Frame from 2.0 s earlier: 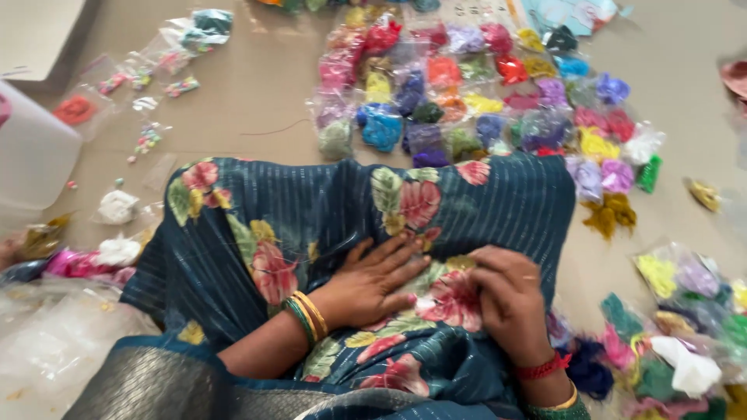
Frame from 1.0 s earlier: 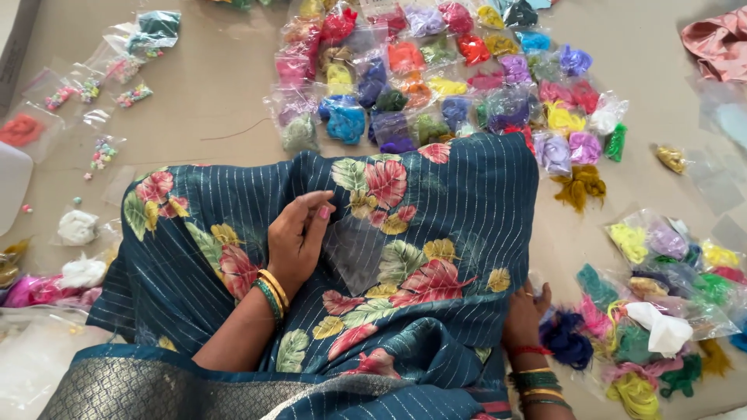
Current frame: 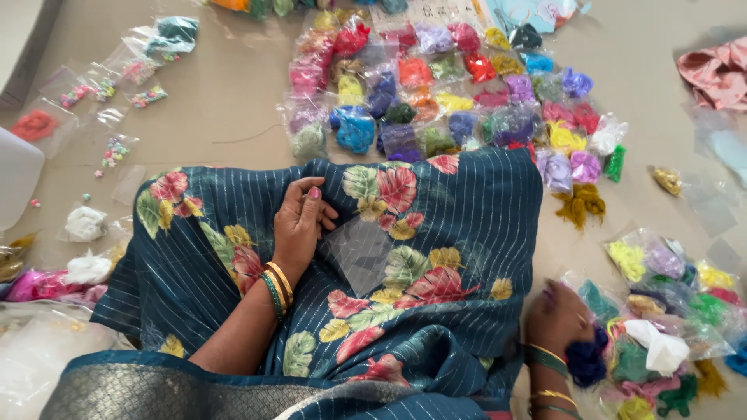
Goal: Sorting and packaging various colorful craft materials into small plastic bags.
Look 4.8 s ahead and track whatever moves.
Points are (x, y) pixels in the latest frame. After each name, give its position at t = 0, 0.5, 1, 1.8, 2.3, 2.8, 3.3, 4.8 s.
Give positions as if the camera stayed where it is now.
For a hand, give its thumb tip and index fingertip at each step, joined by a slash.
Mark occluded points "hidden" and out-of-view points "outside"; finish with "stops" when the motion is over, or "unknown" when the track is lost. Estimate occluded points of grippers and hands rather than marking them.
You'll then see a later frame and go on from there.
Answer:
bright pink thread bundle: (41, 283) (41, 283) (41, 283) (41, 283) (41, 283) (41, 283) (41, 283) (2, 279)
crinkled clear plastic thread wrapper: (39, 281) (39, 281) (39, 281) (39, 281) (39, 281) (39, 281) (39, 281) outside
left hand: (317, 190)/(324, 180) (143, 189)/(193, 153) (83, 66)/(165, 13) outside (241, 150)/(237, 145) (128, 290)/(94, 279) (102, 329)/(56, 319) outside
right hand: (540, 294)/(547, 282) (631, 274)/(611, 257) (555, 37)/(525, 15) outside (368, 158)/(343, 124) (347, 189)/(328, 181) (348, 194)/(330, 183) (355, 192)/(343, 182)

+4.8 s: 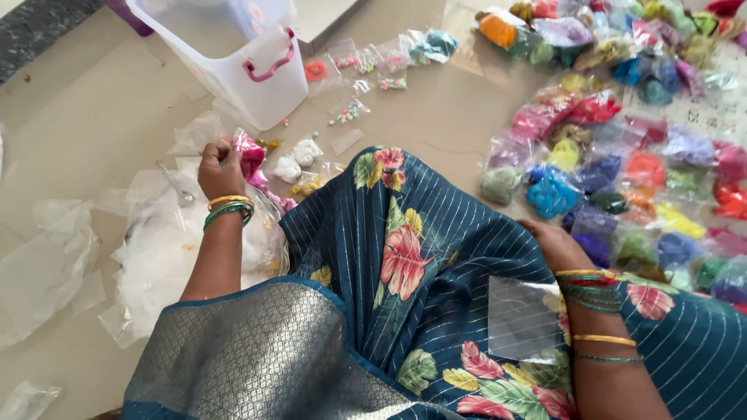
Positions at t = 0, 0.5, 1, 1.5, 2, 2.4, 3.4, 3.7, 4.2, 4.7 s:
bright pink thread bundle: (249, 155) (347, 164) (475, 213) (471, 214) (458, 234) (459, 221) (491, 212) (500, 210) stops
crinkled clear plastic thread wrapper: (246, 146) (348, 151) (481, 206) (491, 205) (490, 202) (453, 181) hidden hidden hidden hidden
left hand: (236, 145)/(232, 152) (321, 149)/(344, 144) (465, 199)/(474, 190) (455, 187)/(477, 191) (477, 211)/(488, 188) (440, 174)/(471, 164) (496, 230)/(505, 185) (474, 211)/(485, 190) (472, 193)/(471, 180) (487, 219)/(494, 194)
right hand: (522, 237)/(514, 221) (526, 209)/(522, 203) (511, 219)/(511, 220) (501, 219)/(510, 216) (515, 212)/(520, 210) (458, 247)/(473, 212) (501, 223)/(503, 212) (529, 208)/(531, 211) (534, 205)/(535, 205) (527, 219)/(537, 217)

